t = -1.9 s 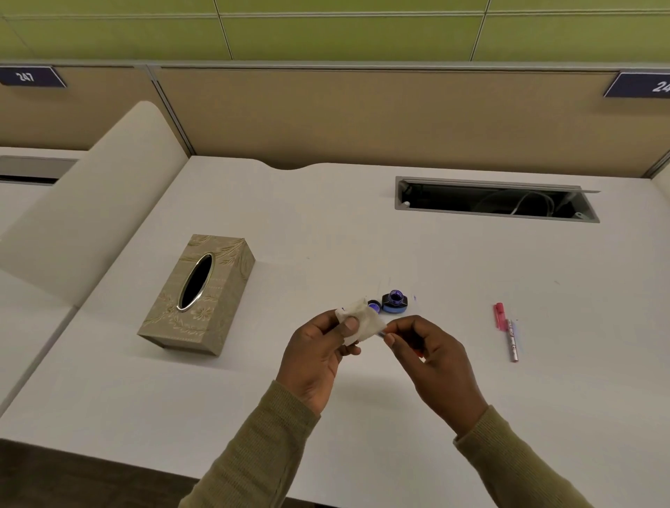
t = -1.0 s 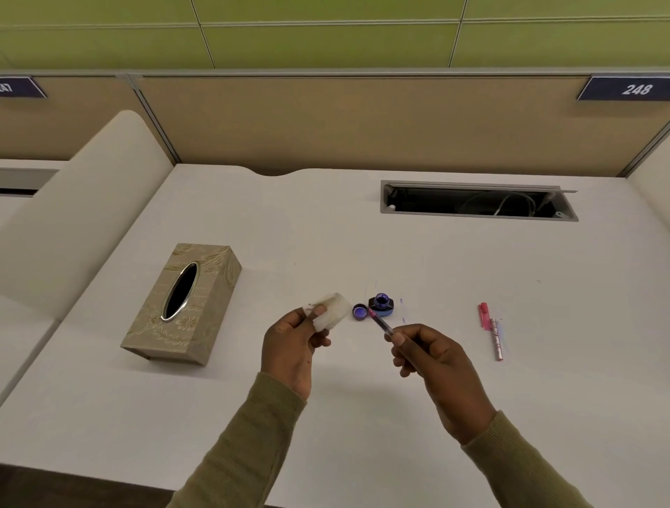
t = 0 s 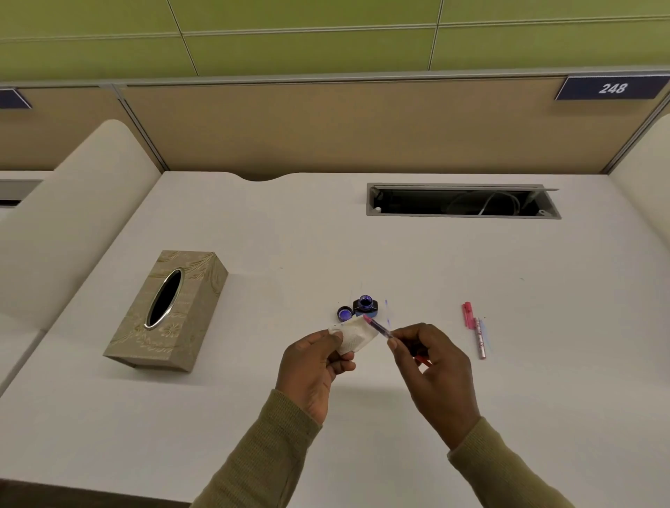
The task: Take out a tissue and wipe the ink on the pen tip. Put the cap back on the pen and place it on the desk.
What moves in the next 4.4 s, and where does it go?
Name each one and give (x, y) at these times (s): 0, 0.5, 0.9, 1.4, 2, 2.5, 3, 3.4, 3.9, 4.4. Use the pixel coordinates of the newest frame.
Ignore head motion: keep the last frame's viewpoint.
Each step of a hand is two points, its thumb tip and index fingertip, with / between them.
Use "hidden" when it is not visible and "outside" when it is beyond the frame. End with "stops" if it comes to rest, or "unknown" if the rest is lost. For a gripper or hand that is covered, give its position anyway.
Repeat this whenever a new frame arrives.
white tissue: (355, 334) (368, 339) (371, 341) (378, 341) (379, 329) (374, 330) (371, 331) (365, 341) (403, 339) (416, 332)
pink fountain pen nib section with ink converter: (389, 335) (406, 331) (400, 340) (400, 346) (398, 342) (397, 343) (397, 346) (426, 340) (438, 341) (450, 341)
left hand: (337, 338)/(344, 335) (349, 342)/(357, 340) (352, 343)/(361, 340) (361, 343)/(370, 338) (369, 331)/(378, 322) (371, 328)/(378, 324) (368, 329)/(373, 323) (364, 335)/(374, 331) (425, 329)/(427, 337) (445, 323)/(442, 327)
right hand: (394, 342)/(393, 342) (411, 338)/(411, 338) (406, 343)/(404, 351) (399, 353)/(406, 351) (401, 351)/(405, 350) (400, 347)/(401, 352) (404, 346)/(396, 360) (432, 348)/(419, 353) (445, 344)/(429, 349) (478, 335)/(489, 335)

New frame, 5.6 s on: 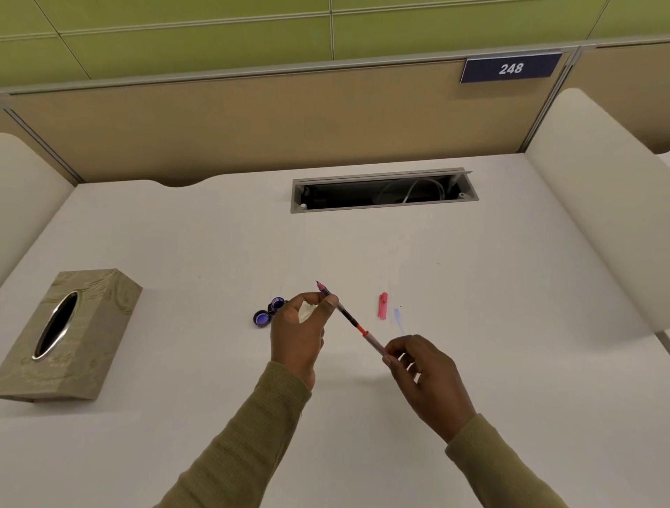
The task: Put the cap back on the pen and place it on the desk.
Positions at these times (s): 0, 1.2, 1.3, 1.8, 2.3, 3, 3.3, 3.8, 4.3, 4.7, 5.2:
white tissue: (306, 311) (315, 321) (316, 322) (317, 322) (317, 322) (319, 322) (319, 324) (323, 329) (337, 337) (353, 350) (345, 368)
pink fountain pen nib section with ink converter: (342, 310) (340, 308) (340, 308) (340, 309) (340, 310) (344, 311) (343, 313) (349, 318) (364, 325) (398, 315) (395, 310)
silver pen barrel: (379, 347) (364, 326) (364, 328) (366, 329) (365, 330) (370, 335) (363, 333) (366, 340) (376, 354) (404, 334) (398, 325)
left hand: (333, 296)/(330, 302) (341, 306)/(341, 310) (342, 307)/(341, 312) (343, 308)/(343, 312) (343, 309)/(342, 314) (346, 312)/(345, 317) (347, 314)/(346, 319) (353, 318)/(352, 325) (365, 327)/(365, 331) (368, 333)/(374, 334) (341, 357)/(362, 348)
right hand: (389, 358)/(388, 359) (385, 333)/(367, 339) (375, 339)/(368, 334) (384, 330)/(364, 344) (371, 336)/(365, 342) (384, 328)/(365, 346) (375, 338)/(365, 347) (375, 345)/(364, 356) (384, 356)/(368, 362) (405, 342)/(406, 343) (397, 330)/(405, 330)

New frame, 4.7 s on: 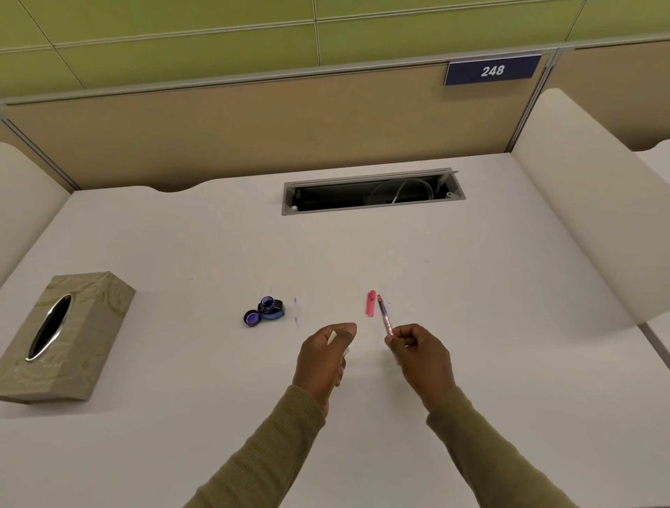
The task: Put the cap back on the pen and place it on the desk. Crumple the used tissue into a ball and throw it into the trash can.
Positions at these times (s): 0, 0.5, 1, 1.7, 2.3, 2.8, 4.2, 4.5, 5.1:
white tissue: (337, 344) (330, 362) (329, 364) (333, 349) (308, 445) outside outside outside outside
left hand: (351, 327)/(358, 328) (325, 351)/(347, 342) (324, 352)/(345, 344) (331, 344)/(329, 337) (297, 434)/(304, 432) outside outside outside outside
right hand: (390, 336)/(390, 338) (385, 326)/(392, 326) (378, 322)/(393, 315) (353, 348)/(349, 356) (313, 447)/(313, 438) outside outside outside outside

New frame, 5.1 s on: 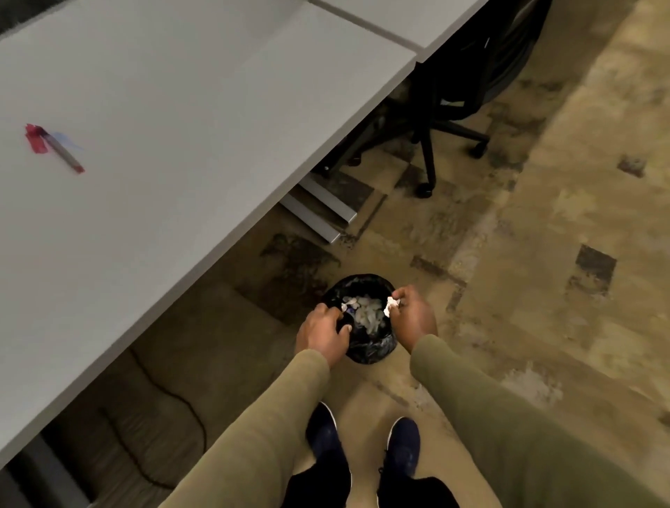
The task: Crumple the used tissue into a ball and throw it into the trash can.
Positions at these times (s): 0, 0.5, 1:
white tissue: (392, 306) (380, 304) (374, 304)
right hand: (395, 305)/(394, 300) (381, 306)/(383, 302) (373, 308)/(383, 295)

